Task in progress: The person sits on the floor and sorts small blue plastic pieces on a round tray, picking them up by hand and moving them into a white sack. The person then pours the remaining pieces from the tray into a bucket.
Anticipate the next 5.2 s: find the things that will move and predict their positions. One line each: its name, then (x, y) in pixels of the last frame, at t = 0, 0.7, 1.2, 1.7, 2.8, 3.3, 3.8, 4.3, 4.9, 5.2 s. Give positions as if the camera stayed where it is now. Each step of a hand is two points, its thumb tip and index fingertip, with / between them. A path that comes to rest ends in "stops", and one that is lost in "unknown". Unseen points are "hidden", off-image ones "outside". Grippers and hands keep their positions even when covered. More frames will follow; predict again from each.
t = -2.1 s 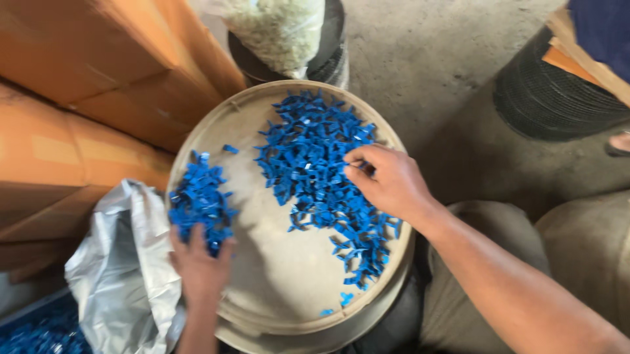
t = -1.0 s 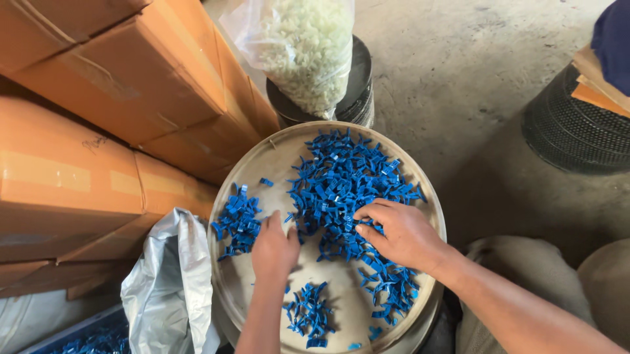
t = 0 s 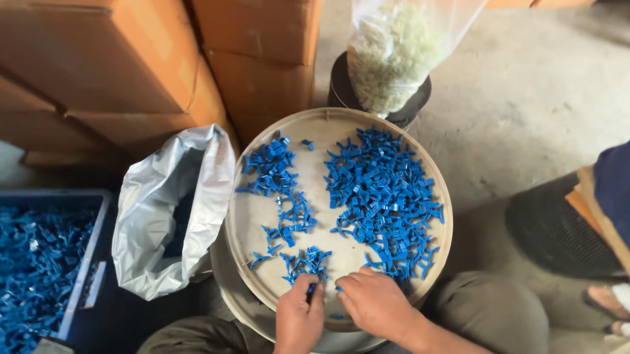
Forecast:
handful of blue plastic clips: (307, 267) (285, 281) (302, 285) (307, 293) (307, 306) (288, 320) (299, 325) (309, 316) (277, 329) (277, 333)
left hand: (321, 287)/(318, 287) (267, 294)/(276, 288) (320, 283)/(320, 275) (295, 284)/(298, 276) (322, 293)/(326, 309) (291, 300)/(301, 301) (301, 301)/(317, 296) (324, 303)/(326, 316) (282, 301)/(287, 300) (281, 298)/(288, 303)
right hand: (342, 298)/(341, 288) (316, 265)/(310, 255) (330, 300)/(324, 292) (345, 296)/(340, 288) (331, 313)/(335, 307) (324, 281)/(325, 271) (329, 300)/(328, 293) (338, 304)/(342, 306) (322, 304)/(319, 294) (357, 279)/(355, 264)

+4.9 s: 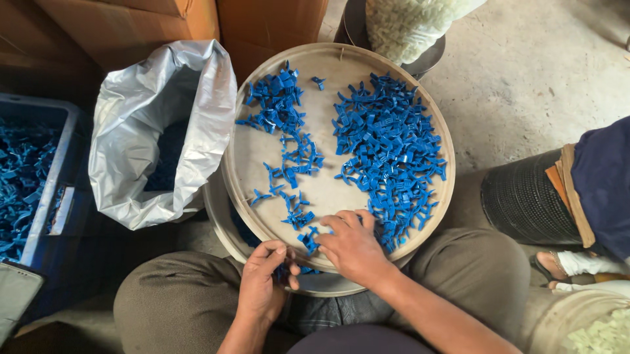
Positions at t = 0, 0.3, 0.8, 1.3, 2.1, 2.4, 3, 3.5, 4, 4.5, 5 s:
handful of blue plastic clips: (282, 271) (281, 276) (282, 268) (282, 274) (284, 270) (286, 275) (292, 281) (291, 273) (287, 268) (269, 265) (271, 269)
left hand: (282, 248)/(286, 248) (281, 245)/(287, 251) (279, 246)/(286, 247) (281, 247)/(288, 252) (283, 248)/(291, 243) (286, 249)/(292, 244) (297, 253)/(300, 267) (298, 253)/(301, 249) (302, 253)/(300, 262) (271, 245)/(274, 245) (264, 246)/(277, 249)
right hand: (323, 254)/(320, 244) (361, 233)/(361, 219) (326, 244)/(331, 239) (308, 237)/(305, 221) (325, 229)/(302, 219) (325, 222)/(318, 218) (334, 246)/(334, 237) (329, 235)/(328, 226) (324, 254)/(332, 252) (335, 260)/(327, 254) (281, 220)/(266, 199)

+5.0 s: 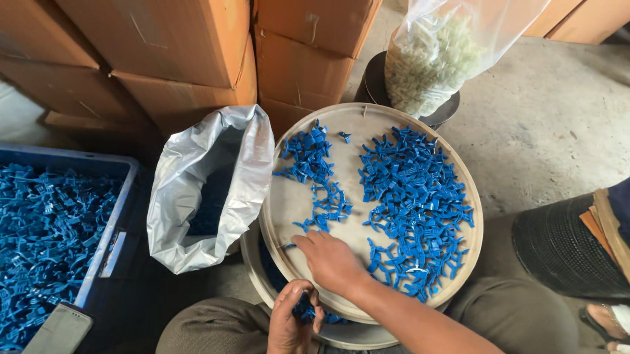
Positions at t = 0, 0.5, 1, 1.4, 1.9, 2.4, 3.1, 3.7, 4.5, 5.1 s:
handful of blue plastic clips: (304, 308) (302, 308) (310, 287) (323, 322) (322, 320) (319, 311) (323, 305) (319, 316) (313, 318) (313, 316)
left hand: (296, 284)/(309, 287) (297, 283)/(309, 285) (320, 292)/(320, 287) (325, 303)/(337, 302) (327, 296)/(329, 304) (320, 294)/(325, 285) (334, 299)/(338, 304) (314, 294)/(323, 296) (312, 296)/(312, 300) (309, 296)/(316, 293)
right hand: (311, 259)/(297, 238) (315, 250)/(321, 242) (327, 299)/(320, 299) (337, 296)/(329, 279) (346, 279)/(353, 269) (355, 217)/(341, 203) (341, 304)/(336, 294) (335, 242)/(334, 223) (299, 276)/(298, 265) (329, 227)/(330, 221)

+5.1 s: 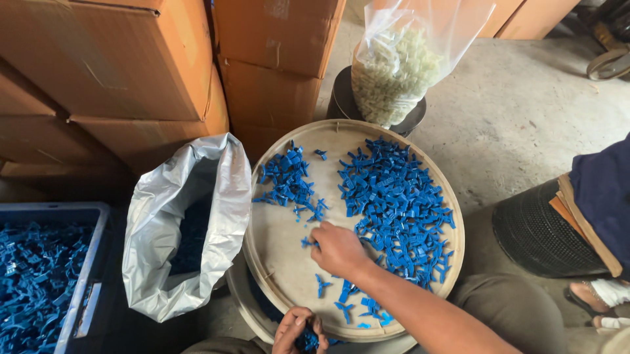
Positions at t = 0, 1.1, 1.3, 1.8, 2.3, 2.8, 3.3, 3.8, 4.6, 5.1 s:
handful of blue plastic clips: (307, 340) (310, 338) (309, 336) (316, 337) (317, 330) (319, 330) (308, 333) (305, 324) (304, 322) (278, 318)
left hand: (301, 320)/(307, 316) (302, 318)/(311, 314) (300, 312)/(312, 306) (309, 309)/(319, 316) (305, 311)/(310, 318) (320, 312)/(323, 320) (298, 310)/(311, 311) (315, 309)/(315, 316) (289, 302)/(305, 299) (263, 295)/(271, 295)
right hand: (313, 247)/(312, 241) (328, 259)/(323, 252) (338, 292)/(327, 286) (321, 340)/(315, 329) (317, 351)/(327, 320) (341, 342)/(333, 328) (322, 252)/(321, 241) (327, 330)/(330, 320) (314, 289)/(315, 283) (360, 317)/(357, 305)

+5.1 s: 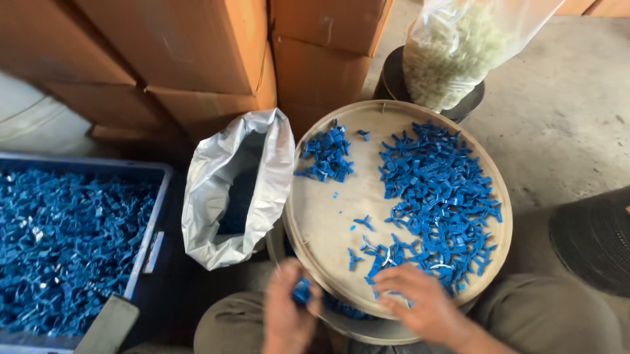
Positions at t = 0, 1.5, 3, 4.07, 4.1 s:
small heap of blue plastic clips: (326, 154) (344, 133) (356, 229) (329, 247) (329, 247)
left hand: (289, 268)/(297, 269) (360, 160)/(357, 133) (332, 198)/(334, 193) (245, 299)/(234, 297) (246, 297)/(234, 296)
right hand: (381, 302)/(380, 290) (411, 243)/(412, 238) (417, 246)/(416, 240) (367, 203)/(363, 196) (371, 197)/(367, 191)

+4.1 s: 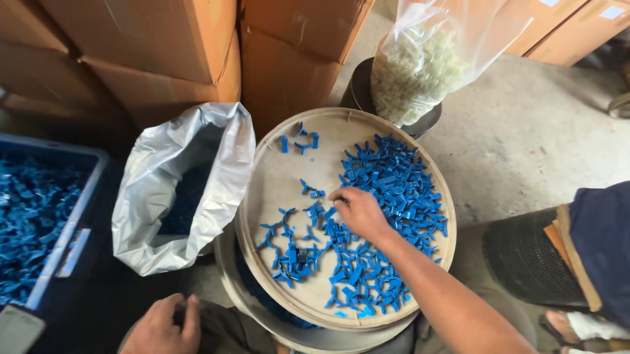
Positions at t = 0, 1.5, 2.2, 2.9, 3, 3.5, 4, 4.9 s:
left hand: (193, 298)/(179, 296) (187, 288)/(175, 290) (200, 286)/(188, 284) (258, 284)/(265, 282) (259, 286)/(265, 283) (265, 285)/(274, 280) (269, 284)/(277, 280) (260, 279)/(272, 285)
right hand: (335, 202)/(332, 195) (329, 263)/(326, 254) (311, 251)/(314, 245) (291, 217)/(286, 210) (299, 222)/(298, 217) (298, 232)/(299, 214) (302, 235)/(310, 225) (279, 288)/(282, 274)

